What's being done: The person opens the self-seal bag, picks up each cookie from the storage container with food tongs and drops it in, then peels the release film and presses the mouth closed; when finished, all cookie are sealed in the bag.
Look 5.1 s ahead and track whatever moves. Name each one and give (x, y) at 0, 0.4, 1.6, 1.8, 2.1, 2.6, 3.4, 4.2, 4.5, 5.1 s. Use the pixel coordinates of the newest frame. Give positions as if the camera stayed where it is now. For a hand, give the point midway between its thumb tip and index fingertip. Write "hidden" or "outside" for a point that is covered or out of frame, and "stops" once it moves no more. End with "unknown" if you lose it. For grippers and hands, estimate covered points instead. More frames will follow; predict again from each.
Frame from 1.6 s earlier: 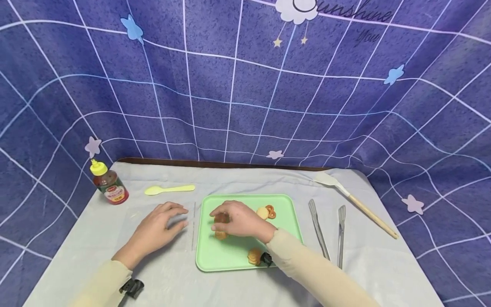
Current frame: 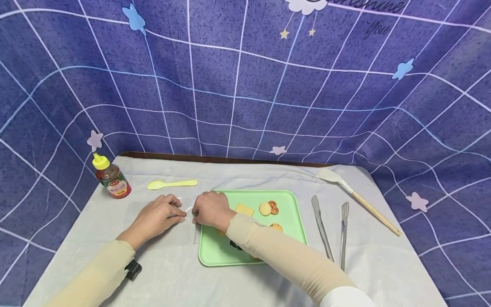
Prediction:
metal food tongs: (333, 233) (333, 233) (333, 233) (333, 233) (333, 233) (332, 226) (330, 223) (314, 221) (294, 221) (267, 223)
right hand: (187, 218) (187, 218) (280, 200) (316, 208) (339, 226) (331, 234) (332, 228) (316, 226) (296, 227) (268, 227)

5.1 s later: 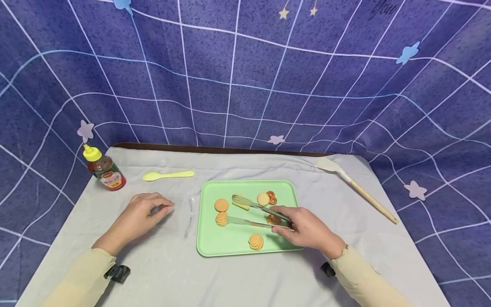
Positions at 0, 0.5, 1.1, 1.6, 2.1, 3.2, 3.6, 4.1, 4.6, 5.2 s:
metal food tongs: (265, 217) (255, 207) (252, 205) (251, 204) (249, 204) (227, 210) (212, 215) (202, 215) (197, 214) (209, 214)
round orange cookie: (222, 205) (222, 205) (222, 205) (222, 205) (222, 201) (198, 211) (183, 218) (174, 218) (170, 218) (171, 220)
right hand: (266, 219) (257, 211) (254, 207) (253, 208) (253, 207) (233, 214) (217, 216) (208, 216) (204, 216) (217, 215)

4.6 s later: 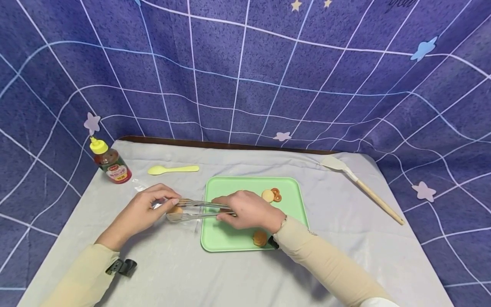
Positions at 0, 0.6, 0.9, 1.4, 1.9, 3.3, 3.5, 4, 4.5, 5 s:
metal food tongs: (203, 210) (215, 211) (238, 207) (275, 204) (282, 206) (279, 204) (279, 205) (277, 204) (271, 207) (244, 210)
rectangular yellow biscuit: (246, 197) (246, 197) (246, 197) (246, 197) (246, 197) (247, 197) (247, 197) (246, 197) (236, 200) (209, 208)
right hand: (209, 212) (222, 211) (243, 210) (278, 209) (284, 210) (281, 209) (281, 209) (280, 210) (273, 211) (248, 213)

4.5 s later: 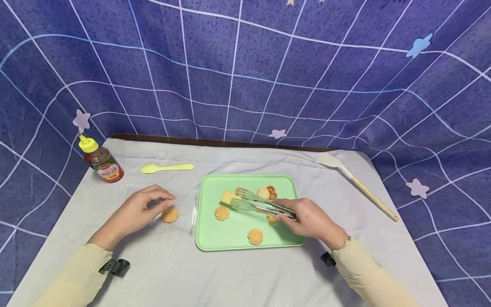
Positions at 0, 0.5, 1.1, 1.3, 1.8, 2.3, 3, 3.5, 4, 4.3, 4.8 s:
metal food tongs: (266, 206) (239, 209) (208, 212) (201, 212) (193, 211) (196, 209) (249, 204) (283, 204) (290, 201) (289, 202) (285, 205)
rectangular yellow biscuit: (231, 200) (203, 208) (173, 214) (167, 215) (159, 215) stops
right hand: (269, 210) (243, 212) (214, 213) (207, 214) (201, 212) (204, 211) (252, 208) (287, 209) (293, 207) (292, 208) (289, 210)

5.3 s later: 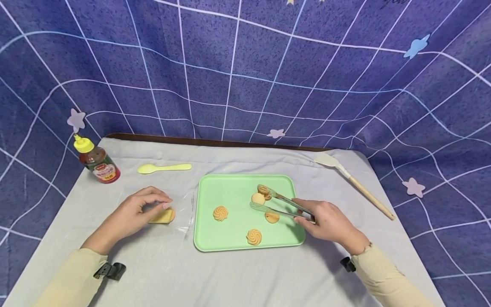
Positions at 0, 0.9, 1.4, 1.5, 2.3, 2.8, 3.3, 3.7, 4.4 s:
metal food tongs: (284, 206) (287, 205) (287, 204) (287, 204) (248, 207) (212, 213) (200, 213) (196, 211) (190, 211)
round pale cookie: (259, 200) (258, 199) (259, 198) (259, 198) (217, 204) (181, 215) (169, 215) (163, 215) (158, 218)
right hand: (288, 210) (291, 211) (292, 211) (292, 211) (254, 211) (219, 214) (207, 213) (202, 214) (197, 214)

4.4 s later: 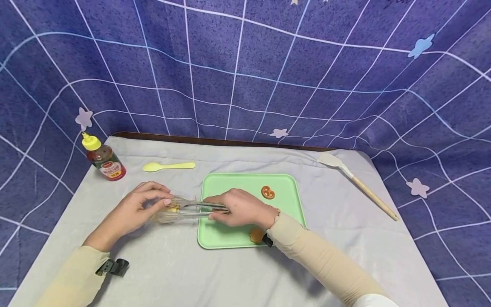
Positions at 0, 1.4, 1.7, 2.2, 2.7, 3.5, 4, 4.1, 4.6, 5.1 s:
metal food tongs: (194, 209) (298, 200) (295, 199) (294, 197) (295, 199) (294, 198) (292, 197) (291, 198) (289, 198) (265, 200)
brown pretzel cookie: (268, 192) (268, 192) (268, 192) (268, 192) (267, 192) (266, 192) (265, 192) (265, 192) (262, 192) (236, 198)
right hand: (201, 211) (300, 206) (298, 204) (296, 203) (298, 204) (297, 205) (295, 204) (294, 204) (292, 205) (269, 206)

